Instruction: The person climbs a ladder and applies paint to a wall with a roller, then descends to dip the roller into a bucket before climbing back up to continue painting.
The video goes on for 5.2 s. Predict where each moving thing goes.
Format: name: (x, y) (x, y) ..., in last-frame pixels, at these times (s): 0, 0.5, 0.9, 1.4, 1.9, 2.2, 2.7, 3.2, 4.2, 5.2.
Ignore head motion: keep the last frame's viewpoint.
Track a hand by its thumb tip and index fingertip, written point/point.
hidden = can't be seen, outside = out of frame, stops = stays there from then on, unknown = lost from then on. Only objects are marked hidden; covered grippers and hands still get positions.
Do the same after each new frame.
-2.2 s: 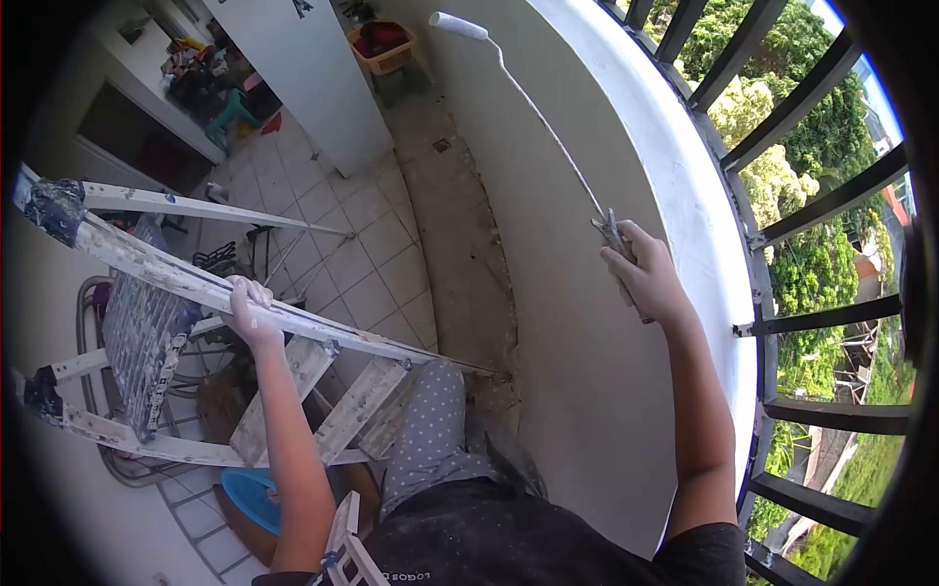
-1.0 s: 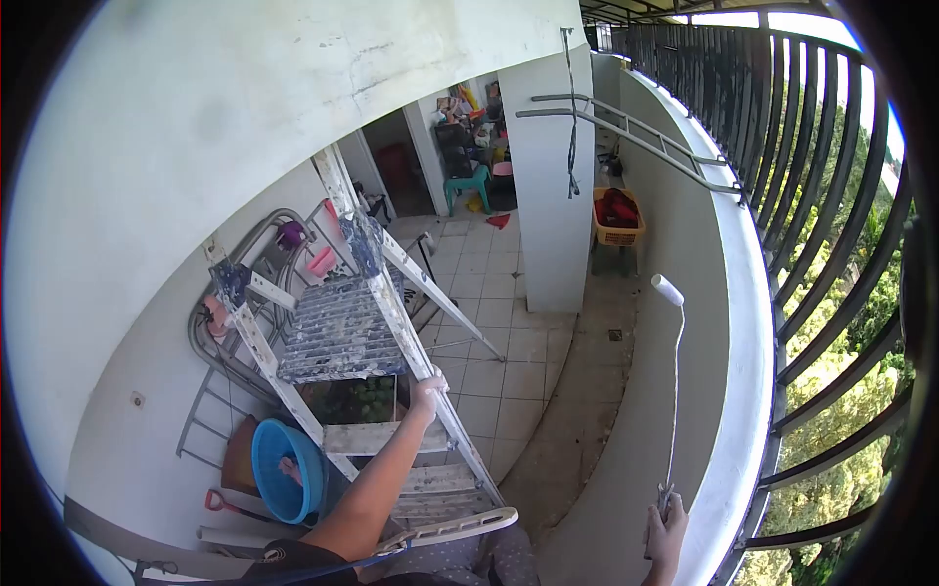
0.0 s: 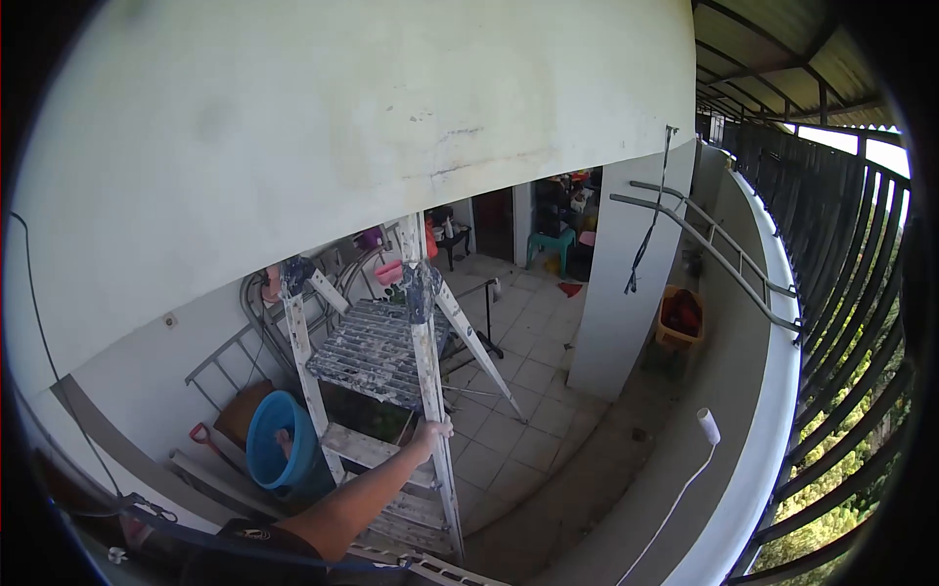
long-handled paint roller: (670, 486) (676, 453) (557, 368) (464, 359) (494, 10) hidden hidden hidden (457, 284) outside

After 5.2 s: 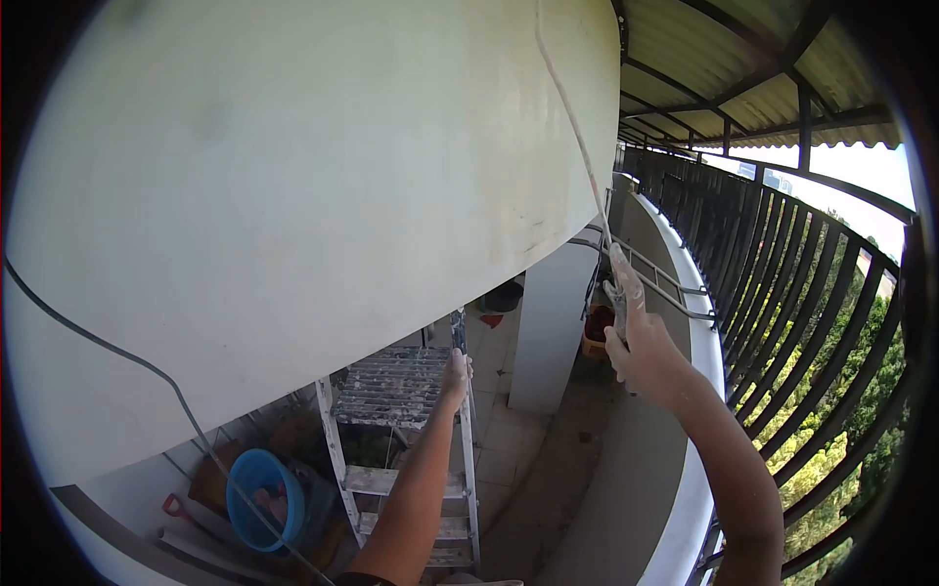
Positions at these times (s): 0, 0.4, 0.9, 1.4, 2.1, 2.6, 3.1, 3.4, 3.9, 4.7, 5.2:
long-handled paint roller: (582, 151) (525, 383) (547, 256) (558, 406) (555, 408) (590, 376) (560, 359) (552, 328) (524, 377) (515, 361) (513, 341)
right hand: (621, 337)/(623, 260) (552, 516)/(556, 478) (581, 453)/(590, 393) (609, 525)/(609, 496) (632, 471)/(648, 480) (661, 459)/(670, 471) (614, 463)/(620, 476) (597, 445)/(605, 464) (552, 493)/(554, 509) (533, 470)/(534, 481) (535, 458)/(539, 466)

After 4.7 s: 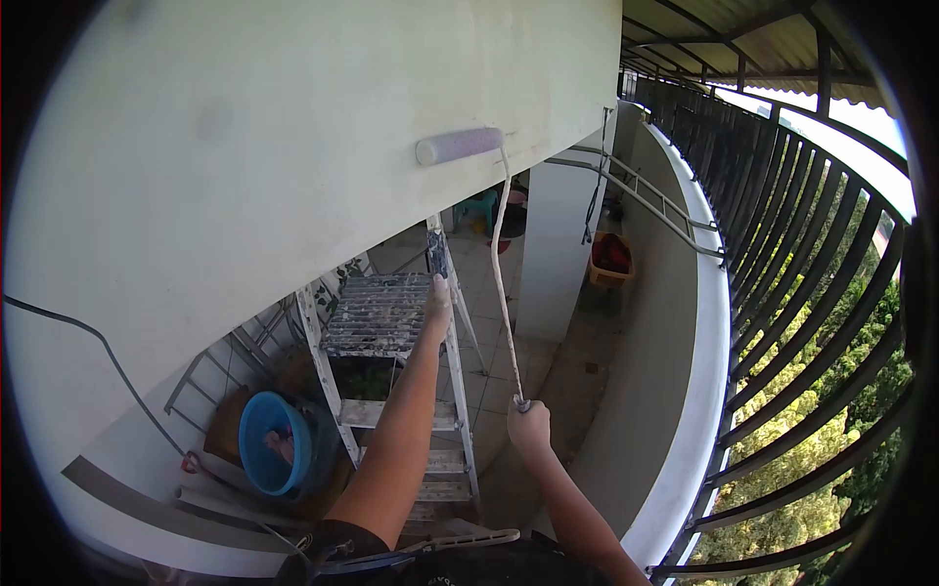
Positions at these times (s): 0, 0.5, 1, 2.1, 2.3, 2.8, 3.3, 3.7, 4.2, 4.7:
long-handled paint roller: (499, 286) (495, 265) (498, 235) (566, 230) (550, 274) (488, 403) (515, 368) (515, 318) (511, 305) (517, 334)
right hand: (517, 405)/(518, 417) (518, 392)/(524, 401) (519, 364)/(529, 376) (637, 423)/(637, 375) (614, 452)/(621, 414) (582, 505)/(571, 483) (578, 512)/(576, 489) (591, 487)/(590, 457) (583, 490)/(582, 455) (575, 469)/(590, 489)

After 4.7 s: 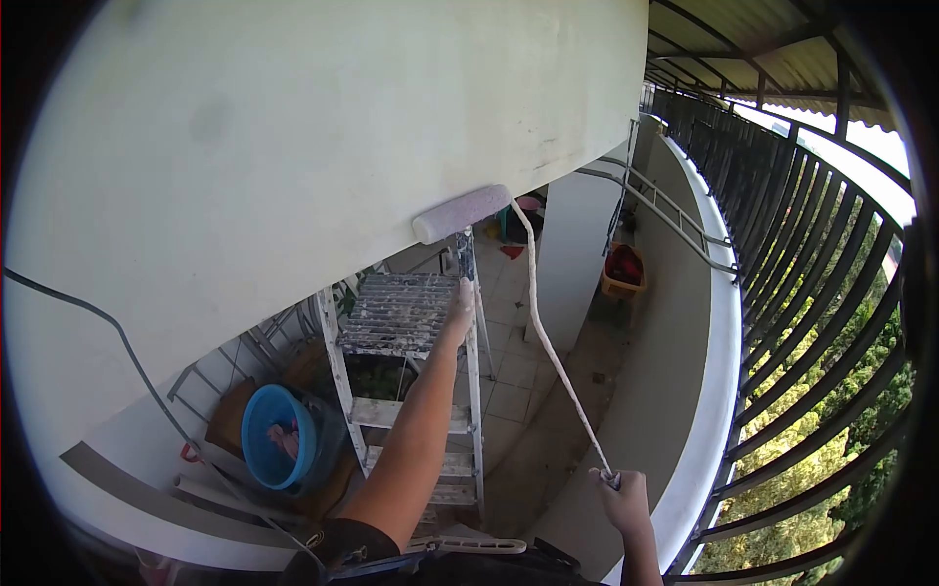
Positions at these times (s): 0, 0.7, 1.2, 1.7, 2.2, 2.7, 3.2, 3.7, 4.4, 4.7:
long-handled paint roller: (544, 340) (535, 331) (525, 316) (515, 330) (512, 319) (520, 256) (529, 212) (518, 317) (586, 253) (584, 288)
right hand: (595, 475)/(608, 496) (586, 466)/(586, 480) (567, 452)/(573, 474) (553, 460)/(556, 476) (544, 448)/(545, 463) (558, 408)/(559, 423) (556, 392)/(558, 414) (549, 450)/(550, 468) (661, 476)/(671, 421) (679, 496)/(681, 447)

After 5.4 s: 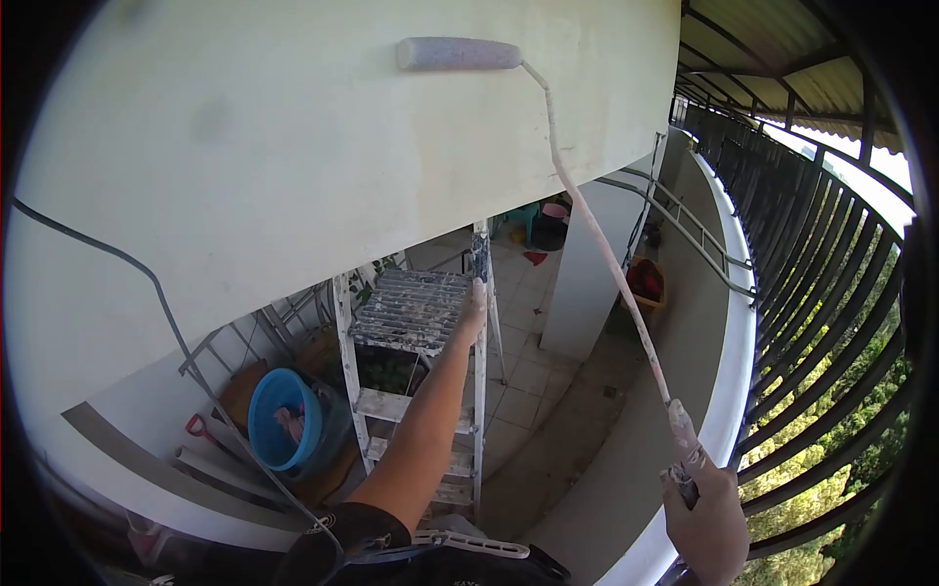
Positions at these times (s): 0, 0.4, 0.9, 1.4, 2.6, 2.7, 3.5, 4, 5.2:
long-handled paint roller: (597, 233) (567, 301) (546, 327) (613, 213) (673, 182) (676, 131) hidden hidden outside
right hand: (670, 481)/(672, 464) (642, 528)/(641, 524) (615, 546)/(619, 511) (686, 487)/(695, 433) (773, 471)/(799, 417) (793, 442)/(815, 378) (820, 89)/(792, 2) unknown

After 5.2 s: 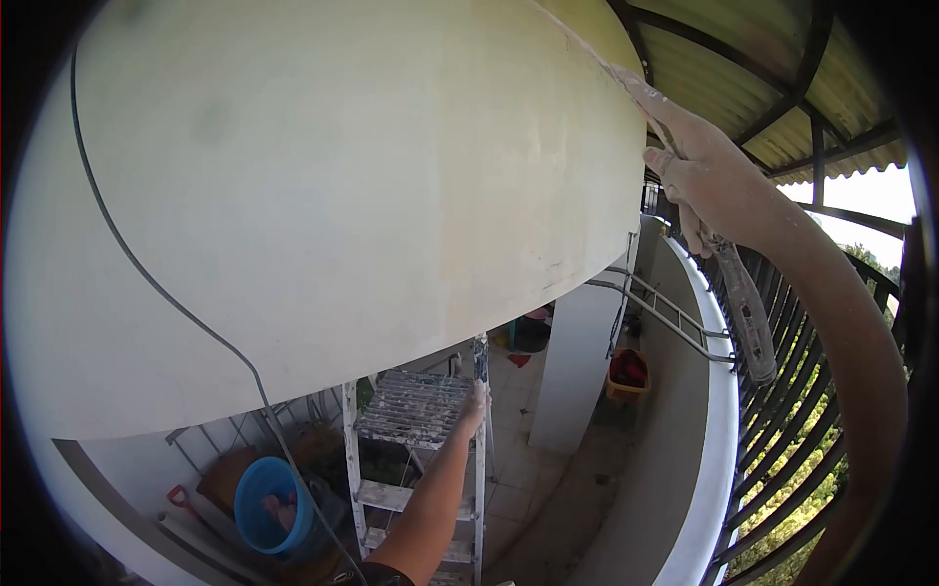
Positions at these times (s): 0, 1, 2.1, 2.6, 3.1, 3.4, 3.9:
long-handled paint roller: (628, 82) (605, 223) (572, 76) (573, 92) (577, 188) outside (576, 69)
right hand: (657, 150)/(631, 88) (641, 251)/(618, 201) (614, 127)/(581, 67) (615, 144)/(591, 70) (631, 270)/(610, 189) (572, 53)/(558, 9) (633, 118)/(596, 60)

